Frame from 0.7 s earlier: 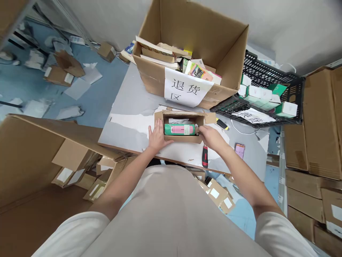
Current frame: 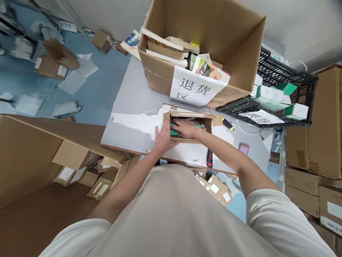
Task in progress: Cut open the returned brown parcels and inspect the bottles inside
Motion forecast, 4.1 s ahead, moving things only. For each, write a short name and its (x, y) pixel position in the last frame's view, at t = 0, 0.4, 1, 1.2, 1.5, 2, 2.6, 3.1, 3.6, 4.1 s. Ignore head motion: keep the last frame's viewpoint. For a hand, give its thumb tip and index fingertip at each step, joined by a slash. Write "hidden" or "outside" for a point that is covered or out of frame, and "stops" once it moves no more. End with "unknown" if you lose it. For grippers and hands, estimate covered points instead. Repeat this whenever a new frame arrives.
small opened brown parcel: (187, 128) (188, 128) (189, 126) (189, 124) (188, 120) (194, 125) stops
green and white product box: (183, 129) (185, 129) (182, 123) (186, 125) (223, 123) (197, 152) (199, 153) (198, 154) (194, 154) (195, 148)
left hand: (178, 141)/(168, 122) (179, 141)/(169, 122) (179, 139)/(169, 120) (178, 137)/(168, 118) (178, 130)/(168, 110) (180, 135)/(166, 115) (200, 154)/(198, 144) (199, 167)/(193, 159) (194, 161)/(191, 158) (195, 156)/(197, 140)
right hand: (180, 134)/(174, 128) (181, 135)/(173, 129) (185, 131)/(181, 115) (188, 131)/(187, 117) (220, 133)/(248, 115) (188, 161)/(195, 147) (203, 158)/(204, 147) (208, 153)/(204, 146) (201, 154)/(196, 153) (210, 161)/(202, 149)

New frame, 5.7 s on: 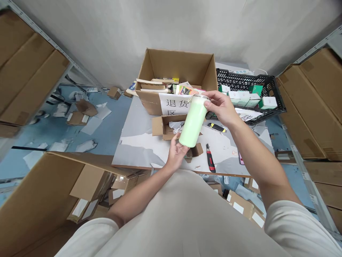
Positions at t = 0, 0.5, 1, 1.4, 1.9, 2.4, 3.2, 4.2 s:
pale green bottle: (194, 121) (194, 122) (192, 120) (191, 122) (194, 126) (204, 142) (193, 149) hidden
left hand: (186, 145)/(181, 133) (175, 140)/(189, 139) (178, 143)/(187, 137) (177, 140)/(186, 139) (185, 144)/(185, 136) (190, 157)/(188, 145) (191, 158)/(189, 147) (190, 163)/(189, 151)
right hand: (203, 103)/(200, 97) (207, 102)/(201, 97) (210, 98)/(200, 96) (204, 101)/(200, 99) (205, 115)/(206, 106) (217, 142)/(223, 134) (192, 153)/(194, 146) (193, 162)/(193, 153)

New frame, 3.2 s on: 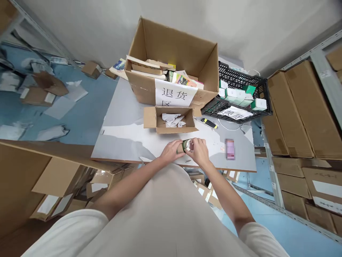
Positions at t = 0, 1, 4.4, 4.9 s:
small opened brown parcel: (175, 120) (175, 120) (181, 134) (244, 219)
left hand: (186, 154)/(184, 143) (185, 159)/(184, 147) (163, 156)/(160, 131) (221, 198)/(225, 183)
right hand: (187, 149)/(190, 142) (187, 158)/(188, 149) unknown

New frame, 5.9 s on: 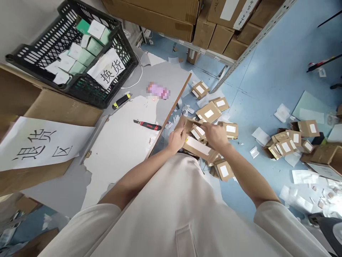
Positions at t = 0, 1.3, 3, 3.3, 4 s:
small opened brown parcel: (198, 141) (200, 126) hidden hidden hidden
medium brown parcel with narrow white label: hidden hidden (131, 231) (137, 235) outside
left hand: (184, 132)/(186, 126) (158, 141)/(154, 138) unknown
right hand: (201, 129)/(202, 125) (212, 123)/(212, 122) (129, 222)/(126, 217) (138, 230)/(138, 220) outside/(118, 252)

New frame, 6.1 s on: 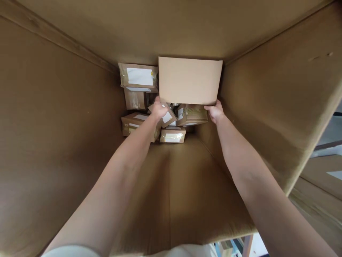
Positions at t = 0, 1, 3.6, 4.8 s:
small brown parcel with yellowish tape: (136, 124) hidden (149, 128) (290, 253)

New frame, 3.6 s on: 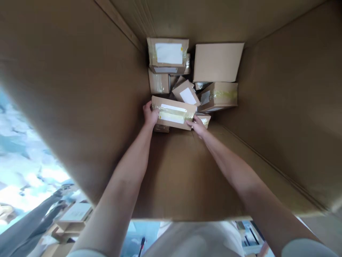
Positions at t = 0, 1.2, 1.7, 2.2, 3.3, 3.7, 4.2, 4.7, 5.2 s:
small brown parcel with yellowish tape: (174, 114) outside outside (316, 229) (311, 219) (309, 216) (326, 244) (319, 239) (309, 225)
left hand: (157, 111)/(154, 102) outside outside outside outside (334, 249)/(332, 232) outside outside outside
right hand: (186, 121)/(188, 113) outside unknown

